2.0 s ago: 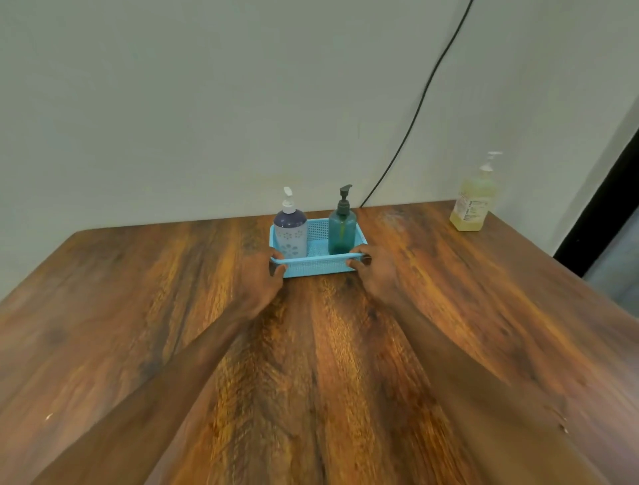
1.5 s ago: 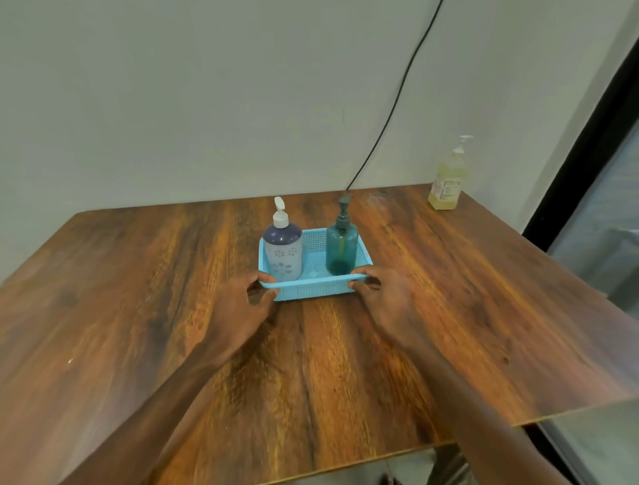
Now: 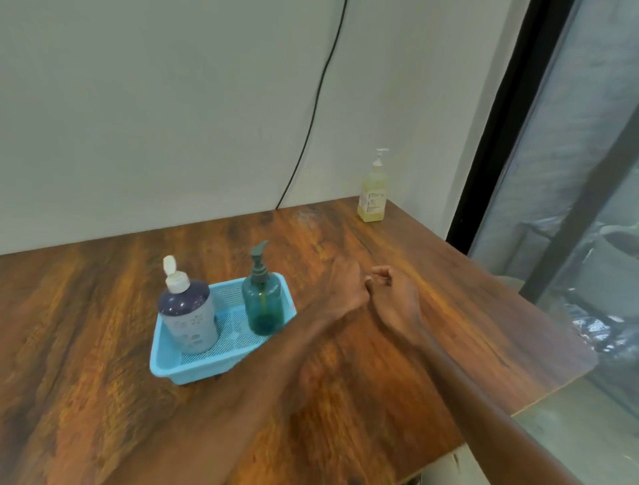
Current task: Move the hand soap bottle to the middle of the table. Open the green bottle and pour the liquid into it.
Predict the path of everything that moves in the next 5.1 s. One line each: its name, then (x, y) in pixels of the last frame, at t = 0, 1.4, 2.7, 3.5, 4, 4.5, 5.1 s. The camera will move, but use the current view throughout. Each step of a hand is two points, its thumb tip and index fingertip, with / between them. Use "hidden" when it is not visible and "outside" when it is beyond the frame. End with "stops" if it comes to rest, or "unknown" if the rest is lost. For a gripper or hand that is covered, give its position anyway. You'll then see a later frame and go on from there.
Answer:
dark green bottle: (264, 304) (264, 304) (264, 304) (264, 304) (262, 282) (294, 375) (293, 364)
green pump head with yellow tube: (259, 268) (259, 268) (259, 268) (259, 268) (269, 240) (296, 335) (293, 331)
pale yellow hand soap bottle: (373, 196) (374, 201) (374, 327) (365, 326) stops
white pump head with tube: (378, 160) (379, 164) (382, 272) stops
left hand: (369, 278)/(359, 273) (372, 258)/(352, 243) (326, 355)/(328, 340) (269, 353)/(258, 334) (260, 340)/(254, 328) (299, 438)/(273, 337) (314, 391)/(296, 340)
right hand: (370, 277)/(373, 271) (365, 205)/(380, 199) (367, 350)/(394, 315) (240, 313)/(271, 275) (239, 289)/(266, 253) (270, 395)/(299, 331) (273, 350)/(289, 332)

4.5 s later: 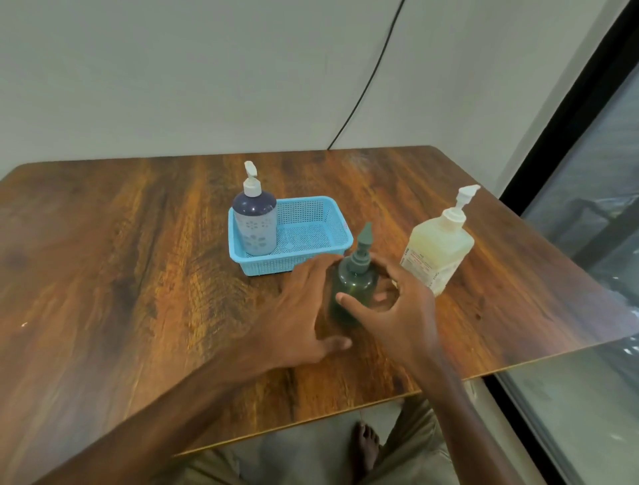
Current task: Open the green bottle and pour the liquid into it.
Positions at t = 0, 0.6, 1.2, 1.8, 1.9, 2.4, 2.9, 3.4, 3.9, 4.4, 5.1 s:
dark green bottle: (352, 291) (350, 283) (337, 288) stops
green pump head with yellow tube: (361, 255) (363, 249) (345, 257) (345, 258) (345, 255) (343, 254) (346, 253) (344, 252) (343, 254) (391, 169) (374, 269)
left hand: (356, 338)/(340, 254) (373, 305)/(361, 259) (349, 310)/(350, 270) (351, 311)/(350, 267) (350, 309)/(350, 267) (349, 309)/(350, 262) (352, 311)/(351, 264) (349, 310)/(350, 263) (350, 311)/(349, 262) (351, 314)/(347, 264) (347, 312)/(347, 268)
right hand: (340, 297)/(368, 250) (347, 260)/(361, 248) (331, 272)/(347, 248) (349, 276)/(354, 238) (338, 276)/(352, 239) (332, 268)/(350, 242) (341, 270)/(345, 244) (335, 273)/(350, 236) (333, 271)/(350, 244) (376, 187)/(398, 161) (369, 276)/(372, 264)

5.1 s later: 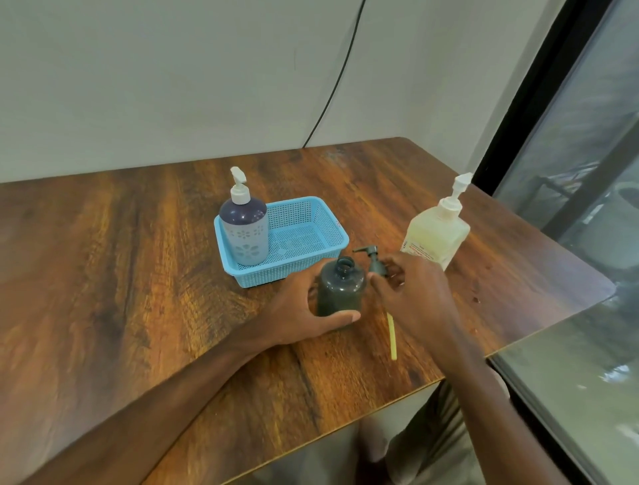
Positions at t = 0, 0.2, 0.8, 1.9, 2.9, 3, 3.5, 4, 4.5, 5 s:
green pump head with yellow tube: (376, 265) (369, 277) (368, 267) stops
pale yellow hand soap bottle: (434, 242) (434, 242) (434, 242) (445, 255) (449, 259) (450, 260) (445, 264) stops
white pump head with tube: (454, 199) (454, 199) (454, 199) (466, 205) (463, 211) stops
left hand: (355, 312)/(349, 267) (353, 309)/(343, 261) (366, 290)/(339, 242) (463, 268)/(427, 215) (459, 274)/(434, 220) (458, 276)/(435, 222) (456, 279)/(427, 224) stops
right hand: (372, 272)/(373, 260) (365, 282)/(369, 277) (417, 274)/(419, 261) (447, 212)/(469, 199) (442, 228)/(460, 207) (444, 224)/(460, 208) (446, 224)/(466, 201) (442, 230)/(461, 206) (449, 226)/(472, 198) (459, 227)/(469, 196)

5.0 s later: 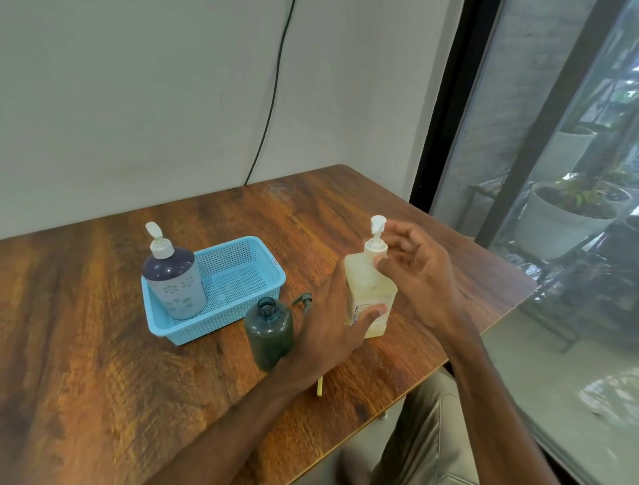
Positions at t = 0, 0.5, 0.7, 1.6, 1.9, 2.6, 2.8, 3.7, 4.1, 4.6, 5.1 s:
dark green bottle: (270, 335) (270, 335) (270, 335) (270, 335) (270, 335) (270, 335) (270, 335) (270, 335) (270, 335) (279, 331) (301, 319)
white pump head with tube: (376, 241) (374, 242) (375, 242) (399, 186) (423, 124) (390, 240) (402, 326) (358, 264) stops
left hand: (385, 304)/(353, 256) (385, 306)/(351, 255) (384, 304)/(349, 253) (382, 307)/(347, 253) (382, 306)/(348, 253) (381, 307)/(348, 254) (383, 307)/(348, 255) (382, 306)/(351, 256) (312, 350)/(306, 320) (308, 347)/(270, 298) (324, 342)/(306, 291)
right hand: (376, 256)/(380, 226) (379, 253)/(380, 219) (363, 254)/(379, 227) (390, 201)/(407, 174) (414, 136)/(433, 108) (383, 247)/(384, 233) (373, 275)/(371, 271) (369, 329)/(377, 280) (338, 310)/(379, 264) (338, 322)/(375, 270) (350, 346)/(371, 282)

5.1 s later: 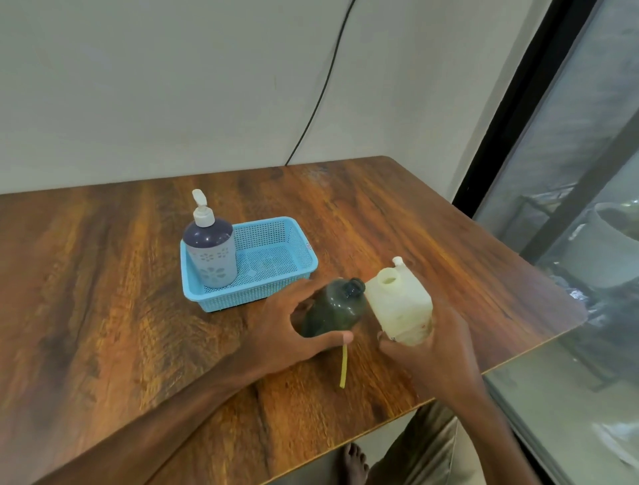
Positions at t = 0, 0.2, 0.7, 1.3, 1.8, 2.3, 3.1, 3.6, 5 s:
dark green bottle: (332, 309) (324, 309) (320, 313) (319, 318) (320, 317) (319, 317) (320, 314) stops
pale yellow hand soap bottle: (401, 306) (393, 305) (392, 307) (393, 310) (390, 307) (389, 303) (387, 297) (385, 295) (382, 292)
left hand: (351, 335)/(339, 281) (343, 336)/(333, 276) (338, 340)/(328, 278) (337, 344)/(329, 280) (337, 344)/(326, 282) (335, 342)/(325, 282) (335, 339)/(322, 280) (333, 338)/(321, 277) (331, 335)/(319, 277)
right hand: (376, 344)/(406, 283) (371, 346)/(395, 278) (375, 348)/(394, 275) (380, 351)/(396, 278) (378, 345)/(393, 271) (374, 342)/(392, 267) (378, 334)/(389, 260) (377, 332)/(385, 258) (376, 329)/(381, 255)

